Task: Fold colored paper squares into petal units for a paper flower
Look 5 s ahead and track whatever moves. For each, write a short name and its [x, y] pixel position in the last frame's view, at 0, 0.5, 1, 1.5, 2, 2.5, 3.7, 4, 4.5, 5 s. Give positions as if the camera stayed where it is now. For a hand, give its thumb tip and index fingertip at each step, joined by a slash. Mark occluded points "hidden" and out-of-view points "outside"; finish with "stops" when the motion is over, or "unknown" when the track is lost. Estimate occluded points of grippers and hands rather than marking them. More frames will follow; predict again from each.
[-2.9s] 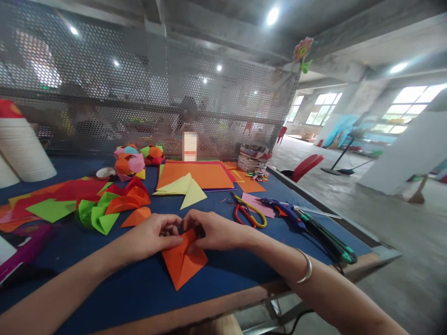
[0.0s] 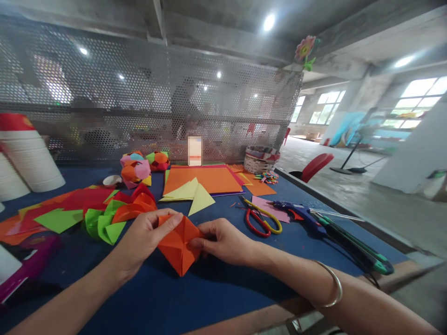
orange folded paper petal: [181, 245] [187, 225] [190, 217] [192, 219] [195, 218] [195, 223] [191, 232] [193, 238] [195, 237] [188, 221]
right hand: [185, 247]/[200, 254] [199, 229]/[207, 239] [198, 223]/[202, 233] [192, 227]/[194, 230] [193, 228]/[199, 226] [195, 233]/[198, 230] [198, 237]/[198, 245] [204, 239]/[198, 241] [204, 239]/[196, 232] [194, 228]/[196, 241]

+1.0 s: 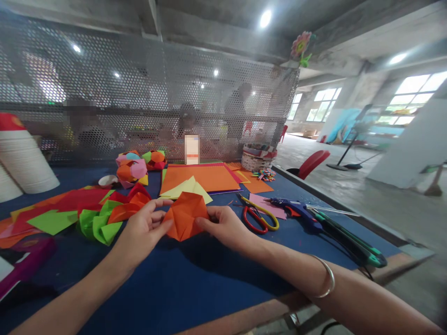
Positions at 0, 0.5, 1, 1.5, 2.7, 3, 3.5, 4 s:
orange folded paper petal: [186, 216] [188, 218] [191, 217] [192, 222] [187, 231] [190, 237] [192, 236] [185, 219]
left hand: [182, 217]/[173, 204] [184, 219]/[175, 201] [180, 224]/[182, 214] [180, 227]/[184, 209] [183, 227]/[183, 214] [181, 232]/[182, 235] [186, 240]/[176, 252] [192, 224]/[177, 245]
right hand: [194, 222]/[199, 231] [188, 225]/[191, 229] [190, 227]/[196, 225] [191, 232]/[195, 229] [195, 235]/[195, 243] [201, 237]/[195, 240] [201, 237]/[193, 230] [190, 227]/[193, 239]

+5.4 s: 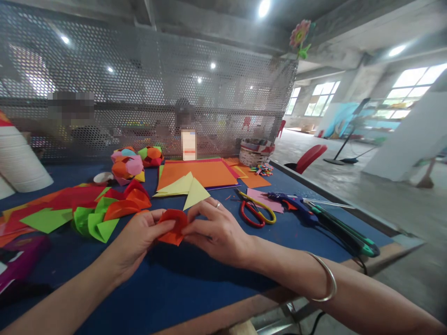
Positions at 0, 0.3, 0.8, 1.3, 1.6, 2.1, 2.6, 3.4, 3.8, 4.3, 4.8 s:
orange folded paper petal: [173, 226] [178, 229] [181, 225] [178, 228] [180, 225] [183, 223] [181, 224] [185, 217] [186, 217] [185, 215] [178, 228]
left hand: [184, 223]/[182, 225] [188, 232]/[182, 234] [188, 231]/[191, 230] [189, 230]/[184, 234] [188, 226]/[183, 233] [187, 225]/[182, 235] [193, 227]/[180, 239] [180, 222]/[175, 231] [180, 219]/[172, 231] [179, 221]/[169, 233] [177, 231]/[184, 225]
right hand: [182, 236]/[183, 236] [182, 232]/[185, 231] [193, 229]/[184, 217] [185, 233]/[181, 222] [188, 229]/[183, 221] [195, 222]/[185, 214] [189, 227]/[181, 217] [197, 218]/[190, 210] [199, 219]/[191, 210] [198, 218]/[192, 206] [187, 232]/[183, 218]

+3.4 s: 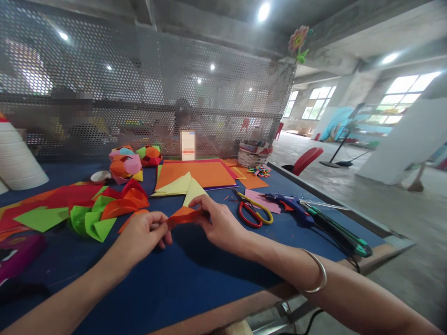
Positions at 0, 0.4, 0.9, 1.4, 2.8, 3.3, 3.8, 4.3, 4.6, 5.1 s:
orange folded paper petal: [184, 217] [184, 216] [183, 214] [176, 227] [132, 199] [137, 205] [132, 211] stops
yellow folded paper triangle: [194, 190] [194, 190] [194, 190] [194, 190] [194, 190] [191, 195] [189, 198] [185, 204] [181, 206] [199, 215]
left hand: [178, 221]/[173, 230] [178, 218]/[170, 231] [178, 220]/[167, 232] [176, 230]/[182, 225] [132, 190]/[125, 185] [144, 196]/[142, 190] [174, 216]/[172, 211] [180, 215]/[179, 202] [181, 214]/[178, 202] [192, 235]/[196, 204]
right hand: [195, 218]/[189, 209] [197, 218]/[190, 210] [196, 217]/[191, 206] [185, 231]/[181, 218] [195, 203]/[196, 199] unknown

